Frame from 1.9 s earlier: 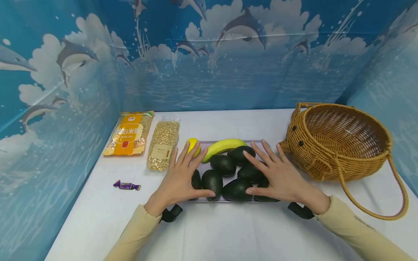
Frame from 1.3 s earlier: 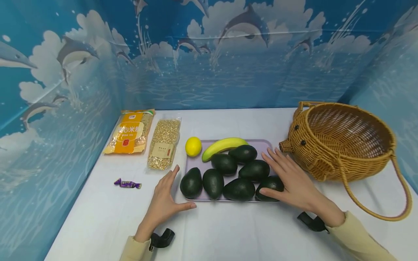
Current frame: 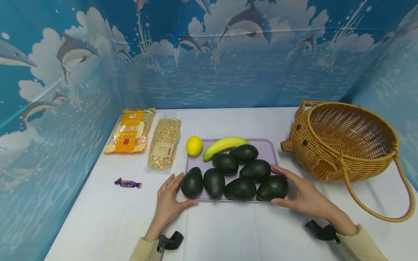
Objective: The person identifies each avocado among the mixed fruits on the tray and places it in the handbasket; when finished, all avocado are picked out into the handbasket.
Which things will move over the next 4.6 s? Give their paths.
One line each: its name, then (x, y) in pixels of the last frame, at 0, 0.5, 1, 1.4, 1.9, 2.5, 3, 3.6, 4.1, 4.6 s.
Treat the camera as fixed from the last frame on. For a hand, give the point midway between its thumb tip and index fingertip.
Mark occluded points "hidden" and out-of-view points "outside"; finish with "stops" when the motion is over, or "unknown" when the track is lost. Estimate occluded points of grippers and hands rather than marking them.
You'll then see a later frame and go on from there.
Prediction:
dark green avocado: (273, 188) (274, 189) (275, 189) (278, 185) (282, 178) (293, 164) (310, 150) (338, 135) (353, 128) (354, 128)
right hand: (279, 183) (279, 191) (281, 192) (283, 187) (288, 181) (300, 166) (318, 152) (343, 134) (359, 125) (360, 124)

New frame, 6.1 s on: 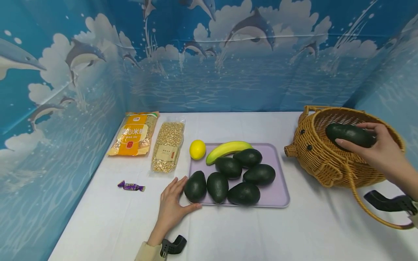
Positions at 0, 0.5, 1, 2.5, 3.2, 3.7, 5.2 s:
dark green avocado: (350, 136) (352, 143) (356, 153) stops
dark green avocado: (259, 175) (259, 175) (259, 175) (259, 175) (259, 174) (261, 174) (273, 166)
right hand: (357, 132) (352, 138) (335, 148) (269, 168) (265, 172) (266, 174) (278, 165)

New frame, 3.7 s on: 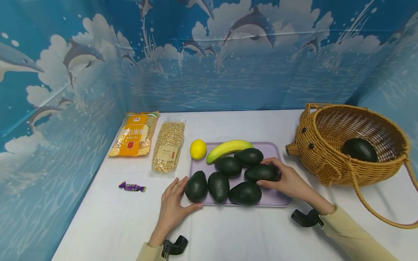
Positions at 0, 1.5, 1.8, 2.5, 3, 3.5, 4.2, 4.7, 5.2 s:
dark green avocado: (262, 173) (274, 165) (279, 161) (297, 147) (322, 136) (338, 130) (349, 127) (352, 129) (351, 133)
right hand: (267, 174) (279, 165) (284, 160) (303, 148) (328, 137) (345, 129) (358, 123) (361, 124) (360, 128)

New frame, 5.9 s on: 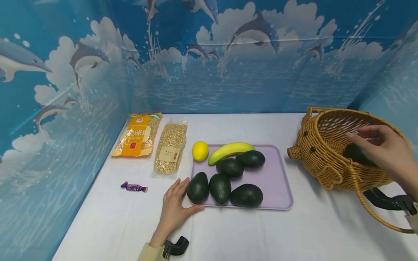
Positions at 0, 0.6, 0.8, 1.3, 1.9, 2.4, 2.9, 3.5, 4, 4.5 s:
dark green avocado: (247, 195) (247, 195) (247, 195) (247, 195) (247, 195) (247, 195) (247, 194) (249, 194) (255, 190) (262, 183)
right hand: (361, 135) (333, 148) (315, 157) (280, 172) (258, 186) (251, 194) (250, 196) (252, 195) (260, 191) (267, 183)

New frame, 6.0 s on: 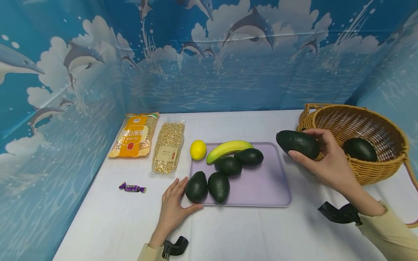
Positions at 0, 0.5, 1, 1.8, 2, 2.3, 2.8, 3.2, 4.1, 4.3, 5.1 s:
dark green avocado: (298, 144) (324, 132) (340, 127) (344, 129) (344, 129) (344, 130) (331, 139) stops
right hand: (306, 144) (331, 131) (348, 126) (353, 126) (353, 127) (353, 127) (352, 125) (337, 137) (263, 153) (258, 151) (254, 155)

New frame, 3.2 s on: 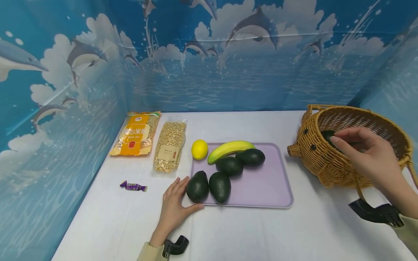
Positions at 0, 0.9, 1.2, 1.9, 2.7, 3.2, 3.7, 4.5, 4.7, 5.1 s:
dark green avocado: (251, 157) (251, 157) (251, 157) (252, 157) (256, 162) (258, 166) (264, 166) (275, 155) (280, 152) (294, 142)
right hand: (340, 139) (265, 154) (260, 152) (256, 156) (260, 162) (262, 166) (268, 166) (281, 155) (286, 152) (301, 144)

